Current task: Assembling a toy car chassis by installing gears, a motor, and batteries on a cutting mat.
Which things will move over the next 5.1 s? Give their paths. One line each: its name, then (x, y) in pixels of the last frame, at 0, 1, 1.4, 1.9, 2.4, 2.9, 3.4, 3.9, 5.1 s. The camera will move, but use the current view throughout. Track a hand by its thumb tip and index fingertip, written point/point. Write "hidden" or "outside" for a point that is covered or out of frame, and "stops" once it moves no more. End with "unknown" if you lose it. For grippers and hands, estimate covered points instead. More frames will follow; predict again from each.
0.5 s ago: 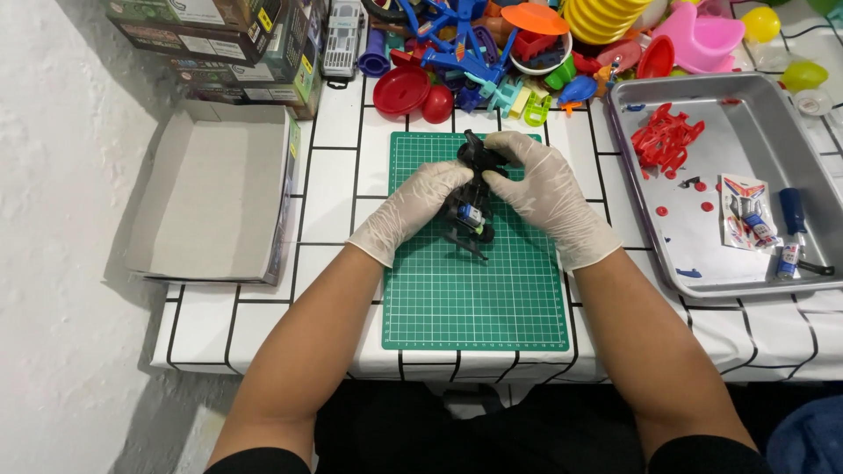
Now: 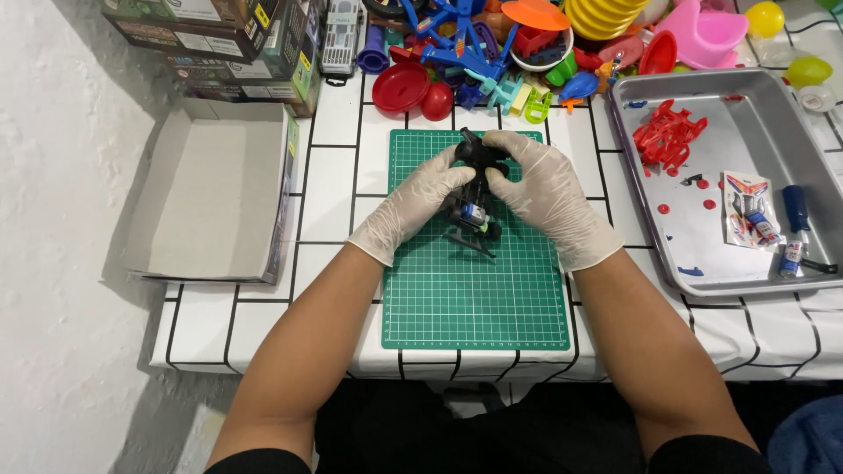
black toy car chassis: (474, 194) (481, 195) (481, 197) (473, 209) (470, 209) (471, 217) (472, 230) (470, 194) (472, 236)
left hand: (480, 174)/(489, 152) (481, 181)/(476, 159) (476, 183)/(460, 159) (459, 196)/(445, 152) (452, 180)/(452, 151) (463, 216)/(459, 143) (465, 230)/(460, 147) (464, 192)/(451, 126) (465, 236)/(455, 151)
right hand: (492, 173)/(483, 139) (522, 151)/(504, 127) (506, 181)/(499, 160) (500, 189)/(493, 172) (495, 182)/(501, 155) (487, 210)/(494, 171) (487, 195)/(496, 168) (489, 189)/(499, 164) (500, 161)/(507, 152)

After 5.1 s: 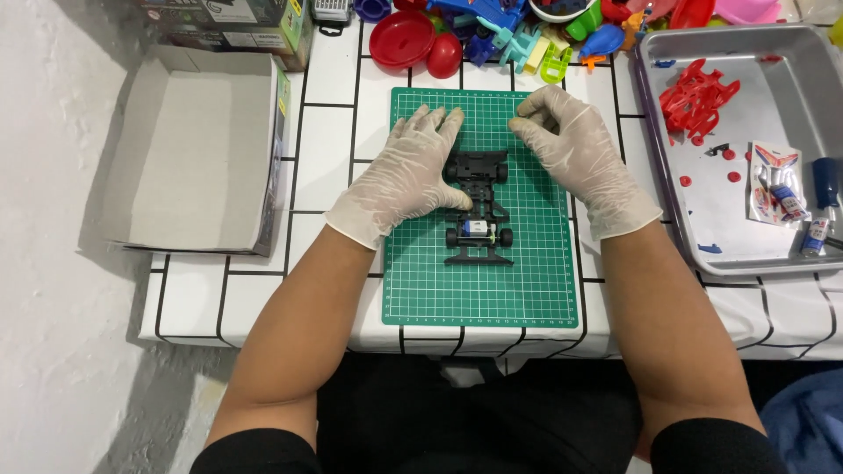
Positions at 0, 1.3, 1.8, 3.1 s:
black toy car chassis: (478, 207) (477, 147) (479, 180) (479, 183)
left hand: (471, 207)/(462, 112) (467, 144)/(454, 70) (471, 179)/(462, 92) (483, 116)/(463, 75)
right hand: (512, 124)/(520, 115) (512, 128)/(516, 125) (511, 125)/(515, 120) (511, 137)/(532, 152)

